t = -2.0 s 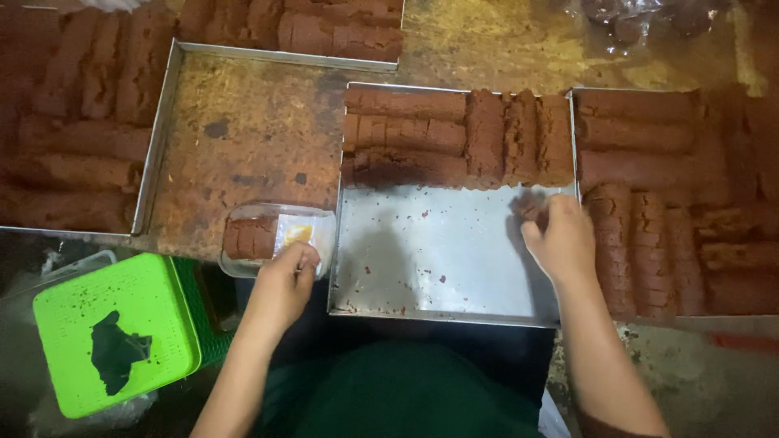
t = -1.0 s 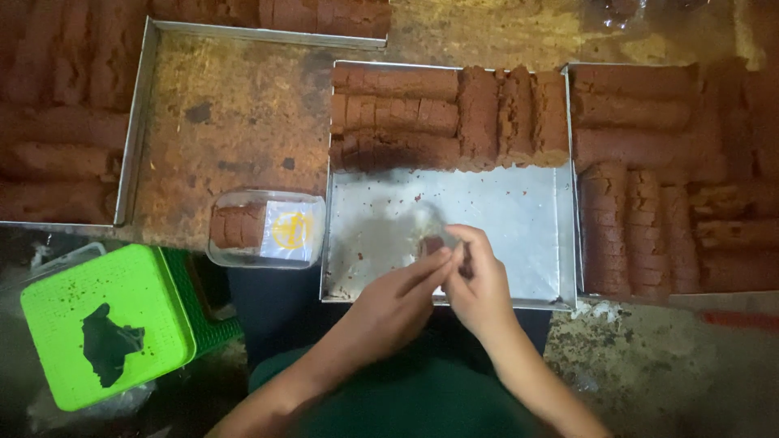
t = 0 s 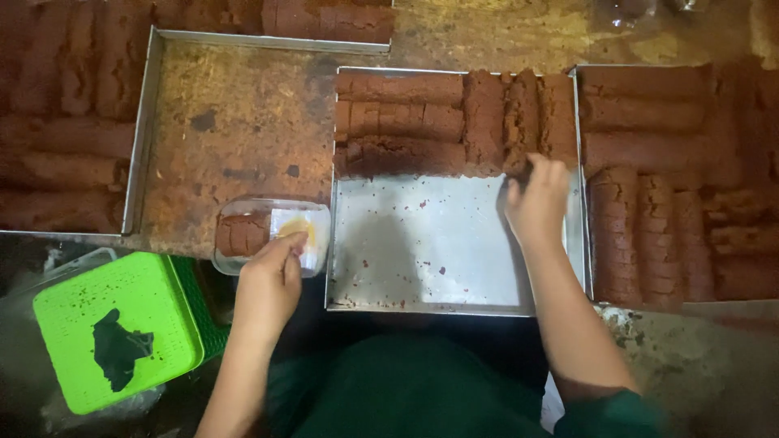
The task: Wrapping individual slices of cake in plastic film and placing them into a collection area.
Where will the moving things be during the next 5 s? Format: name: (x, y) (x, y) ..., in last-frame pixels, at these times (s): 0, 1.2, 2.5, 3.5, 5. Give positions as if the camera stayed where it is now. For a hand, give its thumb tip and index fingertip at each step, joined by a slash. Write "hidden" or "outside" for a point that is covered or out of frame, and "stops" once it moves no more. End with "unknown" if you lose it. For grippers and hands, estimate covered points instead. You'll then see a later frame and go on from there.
brown cake slice: (519, 165) (433, 257) hidden hidden hidden
brown cake slice: hidden (518, 149) (520, 153) (420, 268) hidden
clear wrapper with yellow logo: (297, 234) (411, 238) hidden hidden hidden
clear wrapper with yellow logo: hidden (294, 238) (296, 233) (404, 238) hidden
clear wrapper with yellow logo: hidden hidden hidden (291, 240) (374, 222)
left hand: (301, 250)/(310, 238) (416, 278)/(420, 231) (312, 257)/(308, 256) (414, 267)/(424, 242) (392, 267)/(403, 234)
right hand: (514, 185)/(530, 157) (434, 284)/(446, 239) (534, 176)/(543, 155) (414, 281)/(411, 253) (399, 287)/(399, 235)

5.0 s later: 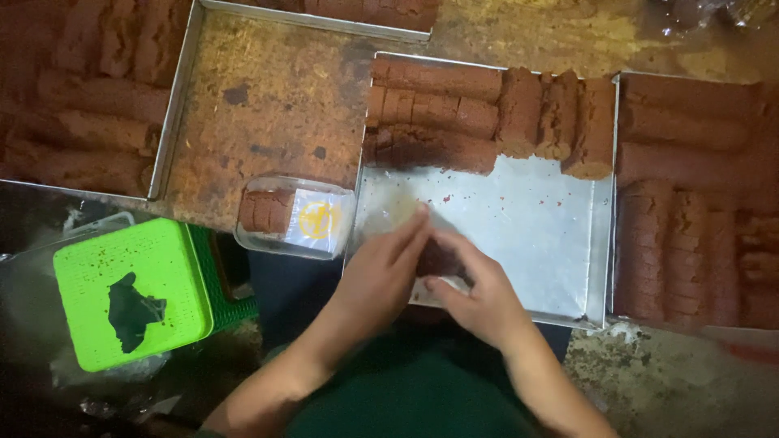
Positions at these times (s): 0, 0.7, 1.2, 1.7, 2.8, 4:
brown cake slice: (551, 152) (552, 153) (522, 172) (470, 237) (398, 238) (418, 249)
clear wrapper with yellow logo: (318, 220) (323, 217) (319, 221) (388, 241) (307, 225) (404, 228)
left hand: (416, 260)/(431, 228) (347, 242)/(337, 237) (348, 259)/(356, 249) (390, 254)/(394, 246) (314, 242)/(317, 244) (411, 257)/(415, 221)
right hand: (421, 280)/(425, 229) (547, 174)/(568, 143) (527, 181)/(542, 160) (480, 246)/(477, 227) (425, 256)/(412, 233) (430, 276)/(420, 251)

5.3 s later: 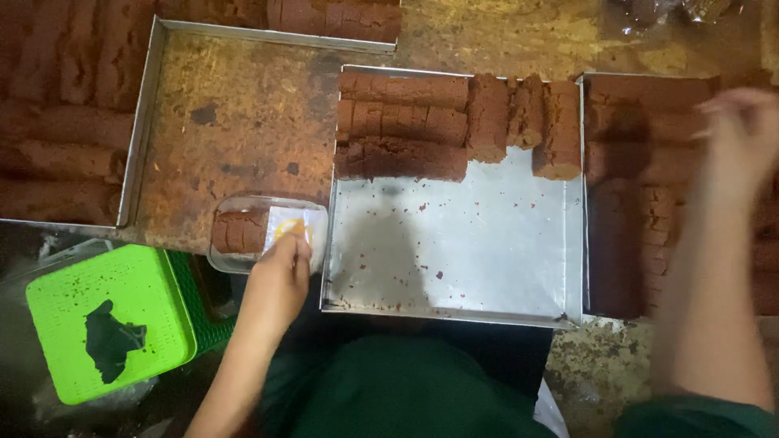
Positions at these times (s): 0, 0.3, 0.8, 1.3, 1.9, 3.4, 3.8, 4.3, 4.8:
brown cake slice: (556, 169) (542, 181) (472, 215) (372, 272) hidden hidden hidden hidden hidden
clear wrapper with yellow logo: (290, 231) (292, 233) (293, 235) (365, 244) hidden hidden hidden hidden hidden
clear wrapper with yellow logo: hidden hidden hidden (288, 240) (286, 234) (338, 200) (341, 201) (340, 208) (360, 212)
left hand: (302, 256)/(301, 263) (306, 249)/(306, 247) (306, 255)/(315, 248) (356, 268)/(371, 242) (332, 243)/(339, 239) (344, 242)/(348, 204) (351, 250)/(352, 212) (356, 255)/(363, 221) (370, 256)/(382, 225)
right hand: (710, 112)/(723, 102) (551, 207)/(565, 183) (476, 217)/(489, 227) (362, 283)/(364, 265) (586, 165)/(652, 125) (462, 246)/(472, 239) (395, 229)/(409, 223) (443, 254)/(466, 231) (449, 245)/(446, 238)

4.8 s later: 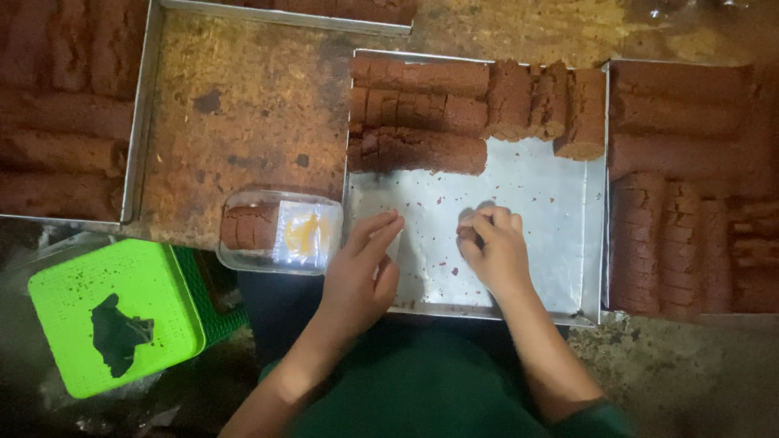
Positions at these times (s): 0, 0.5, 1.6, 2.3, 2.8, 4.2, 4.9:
brown cake slice: (475, 229) (476, 238) (442, 266) hidden hidden hidden hidden
brown cake slice: hidden hidden hidden hidden hidden (504, 226) (425, 273)
clear wrapper with yellow logo: (382, 212) (396, 219) (439, 257) hidden hidden hidden hidden
clear wrapper with yellow logo: (306, 235) (306, 235) (306, 235) (306, 235) (306, 235) (304, 236) (388, 223)
left hand: (389, 254)/(402, 221) (405, 266)/(417, 230) (432, 294)/(444, 260) unknown
right hand: (465, 238)/(462, 231) (458, 247)/(484, 217) (445, 274)/(466, 250) (734, 121)/(732, 86) (558, 95)/(574, 48) (509, 237)/(517, 212) (426, 286)/(426, 252)

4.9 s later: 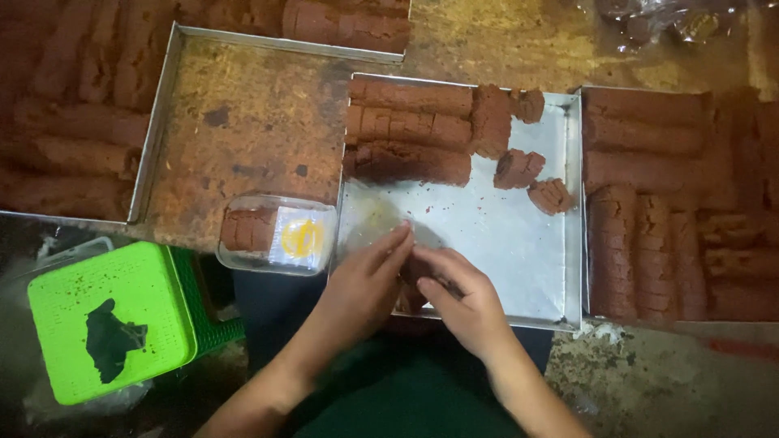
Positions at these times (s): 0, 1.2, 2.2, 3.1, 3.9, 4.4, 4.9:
clear wrapper with yellow logo: hidden hidden (297, 232) (417, 223) hidden hidden hidden
left hand: (404, 268)/(419, 240) (318, 248)/(317, 242) (330, 255)/(330, 248) (416, 282)/(432, 237) (325, 260)/(323, 262) (330, 258)/(328, 254) (322, 261)/(324, 257)
right hand: (415, 284)/(415, 252) (473, 244)/(468, 229) (537, 235)/(599, 200) (424, 286)/(422, 260) (496, 270)/(498, 254) (626, 248)/(637, 247) (631, 222)/(638, 209)

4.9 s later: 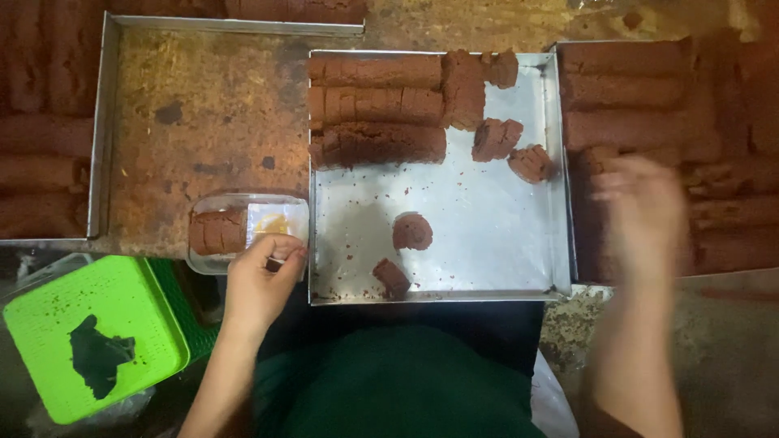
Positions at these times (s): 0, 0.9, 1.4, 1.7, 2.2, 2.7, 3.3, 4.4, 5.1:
brown cake slice: (411, 231) (416, 256) hidden hidden hidden hidden hidden hidden hidden
brown cake slice: (391, 276) (391, 276) (391, 276) (391, 271) (401, 252) (424, 261) hidden hidden hidden
brown cake slice: (531, 163) (531, 163) (531, 163) (531, 163) (531, 163) (531, 163) (507, 180) (422, 232) (448, 238)
clear wrapper with yellow logo: (275, 226) (404, 223) hidden hidden hidden hidden hidden hidden hidden
clear wrapper with yellow logo: hidden (275, 233) (275, 223) (274, 225) (351, 221) (407, 239) hidden hidden hidden
clear wrapper with yellow logo: hidden hidden hidden hidden (272, 231) (272, 231) (272, 231) (415, 210) (441, 202)
left hand: (301, 254)/(302, 250) (404, 272)/(414, 238) (295, 254)/(294, 241) (306, 252)/(308, 242) (350, 253)/(363, 219) (415, 303)/(434, 279) (298, 246)/(298, 246) (411, 297)/(434, 269) (443, 312)/(469, 281)
right hand: (617, 182)/(624, 169) (408, 270)/(407, 231) (673, 182)/(726, 171) (382, 292)/(396, 243) (395, 265)/(403, 241) (422, 255)/(423, 215) (493, 198)/(509, 179) (430, 253)/(436, 228) (457, 261)/(473, 249)

